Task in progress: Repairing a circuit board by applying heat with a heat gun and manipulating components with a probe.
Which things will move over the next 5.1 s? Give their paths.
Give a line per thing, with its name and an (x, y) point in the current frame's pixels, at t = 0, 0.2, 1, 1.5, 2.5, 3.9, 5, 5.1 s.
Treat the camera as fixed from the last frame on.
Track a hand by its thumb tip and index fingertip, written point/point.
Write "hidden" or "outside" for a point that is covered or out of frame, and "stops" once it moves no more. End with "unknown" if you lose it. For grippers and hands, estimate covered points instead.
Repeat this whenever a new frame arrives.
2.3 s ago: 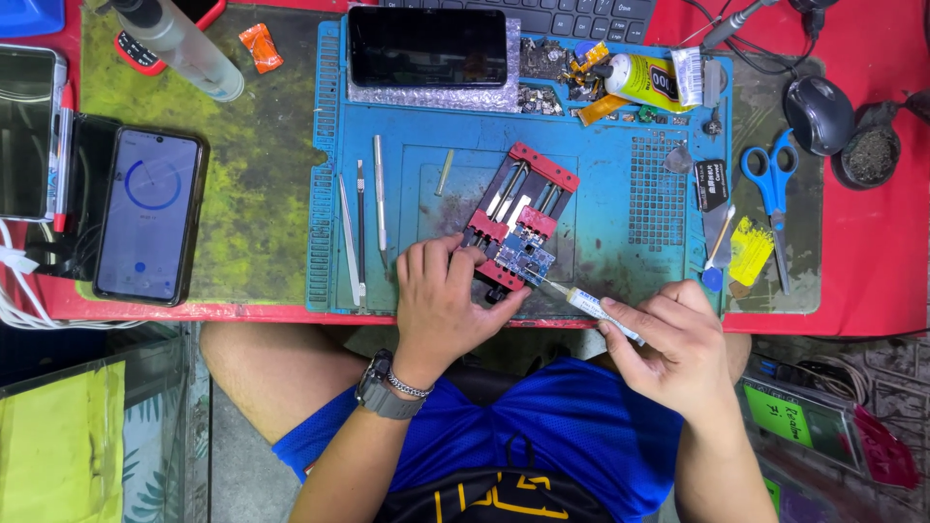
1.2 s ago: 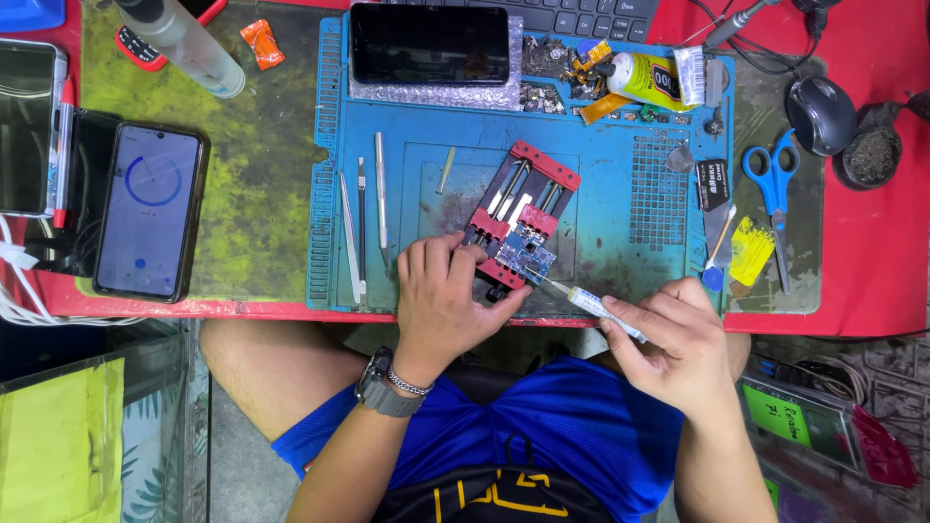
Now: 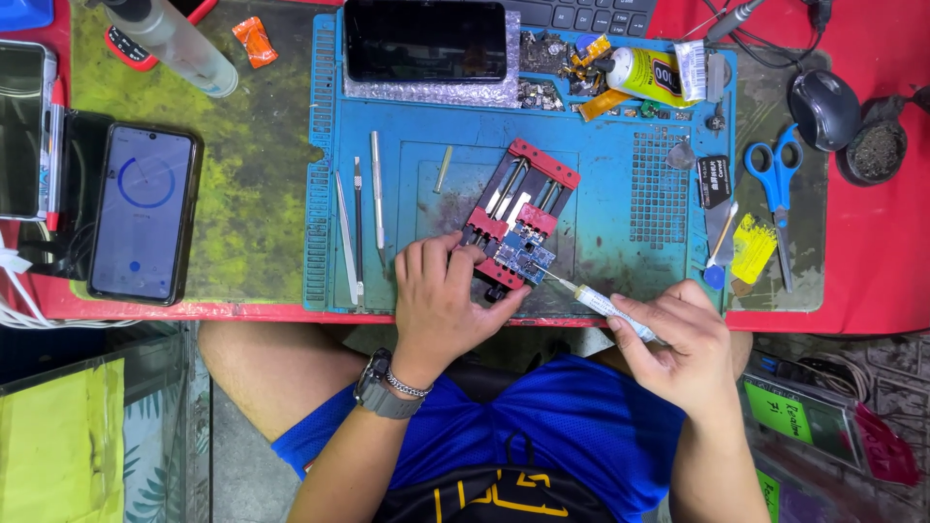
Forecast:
white flux syringe: (597, 301) (598, 301) (601, 301) (607, 302) (623, 223) stops
red clamp holder with circuit board: (519, 218) (519, 218) (519, 218) (518, 217) (507, 219) (499, 197) stops
left hand: (525, 291)/(477, 260) (526, 291)/(477, 261) (524, 289)/(476, 261) (524, 290)/(476, 261) (495, 284)/(472, 254) (525, 268)/(468, 257) (336, 243)/(320, 218) (332, 245)/(321, 232)
right hand: (612, 315)/(607, 301) (614, 316)/(609, 301) (619, 318)/(614, 303) (625, 318)/(621, 303) (625, 250)/(659, 215) (624, 252)/(663, 217) stops

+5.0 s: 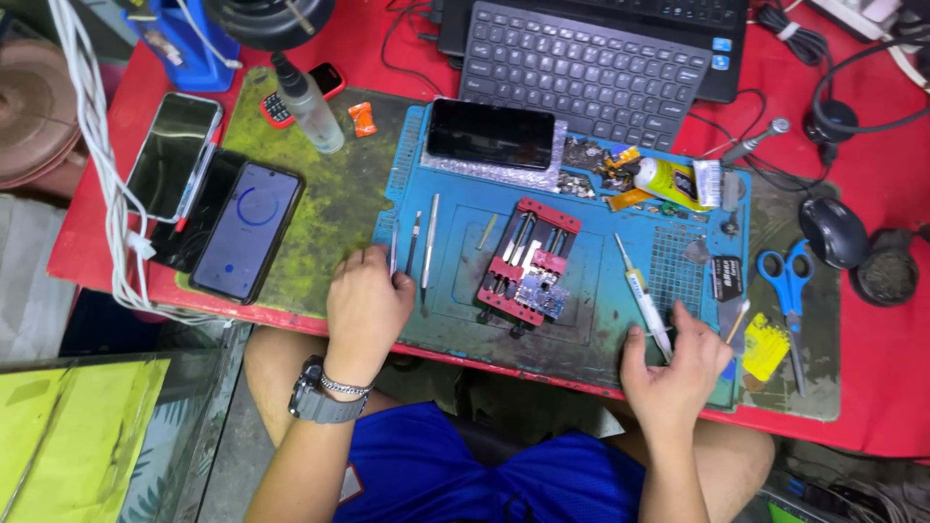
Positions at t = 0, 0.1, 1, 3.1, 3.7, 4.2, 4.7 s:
black-handled metal probe: (410, 257) (407, 258) (403, 255) (475, 244) hidden hidden hidden
black heat gun: hidden hidden hidden outside outside (843, 412) outside
left hand: (391, 277)/(383, 254) (388, 278)/(380, 266) (400, 272)/(385, 271) (457, 264)/(480, 261) unknown
right hand: (639, 331)/(679, 304) (640, 331)/(679, 305) (637, 333)/(674, 306) outside (919, 417)/outside (901, 454)/(887, 420) (914, 438)/outside

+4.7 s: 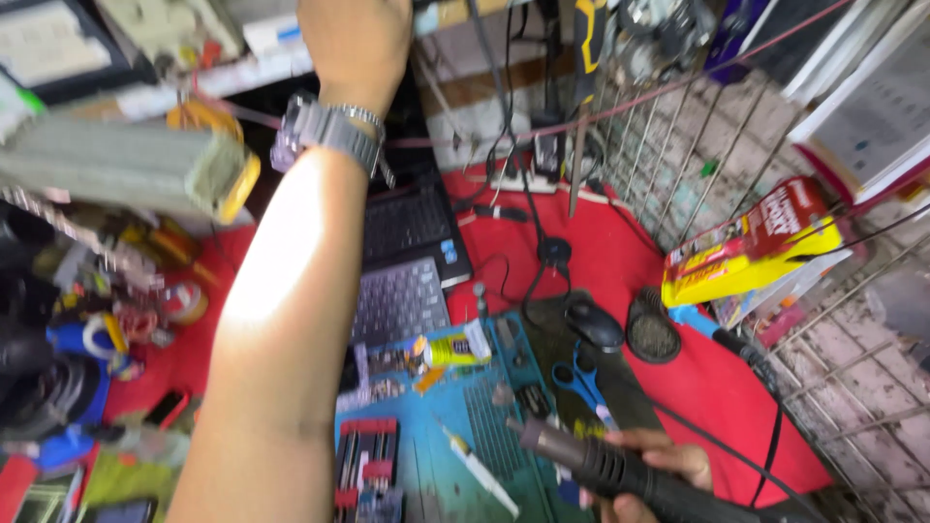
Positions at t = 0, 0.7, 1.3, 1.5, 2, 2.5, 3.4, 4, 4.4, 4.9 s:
black heat gun: (647, 481) (532, 479) (390, 398) (395, 401) (383, 387) (391, 388) (380, 407) (378, 405) (380, 399) (388, 398)
left hand: (408, 2)/(400, 11) outside outside outside outside outside outside outside outside outside
right hand: (621, 506)/(650, 464) (468, 478)/(481, 470) (368, 419)/(377, 406) (384, 399)/(391, 387) (375, 415)/(366, 395) (395, 413)/(368, 408) (377, 440)/(358, 426) (375, 436)/(359, 423) (378, 431)/(360, 423) (393, 421)/(370, 413)

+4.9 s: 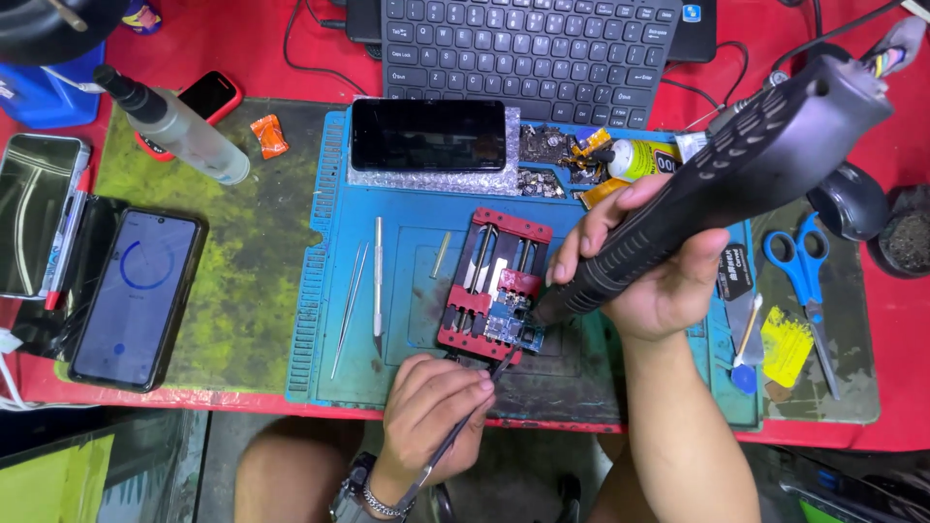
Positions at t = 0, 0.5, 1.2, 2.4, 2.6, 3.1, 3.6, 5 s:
black heat gun: (697, 196) (662, 198) (665, 213) (667, 210) (651, 210) (651, 212) (659, 233) (671, 227)
right hand: (715, 239)/(622, 208) (686, 232)/(598, 209) (684, 258)/(597, 221) (696, 242)/(604, 213) (685, 233)/(599, 209) (677, 241)/(592, 218) (676, 278)/(589, 243) (693, 270)/(608, 235)

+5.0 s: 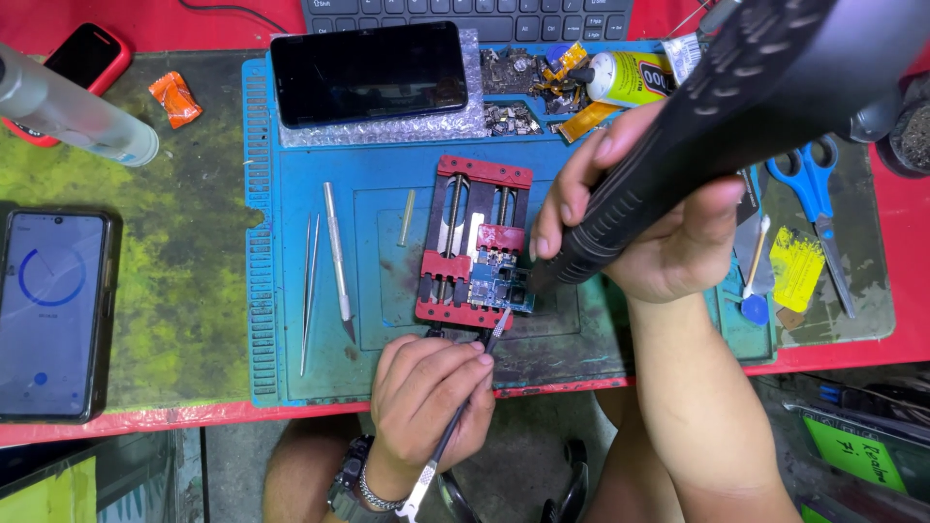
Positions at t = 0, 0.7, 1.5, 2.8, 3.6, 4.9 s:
right hand: (726, 190)/(605, 163) (708, 198)/(588, 167) (707, 199)/(585, 172) (721, 197)/(593, 173) (632, 230)/(595, 179) (540, 231)/(573, 176)

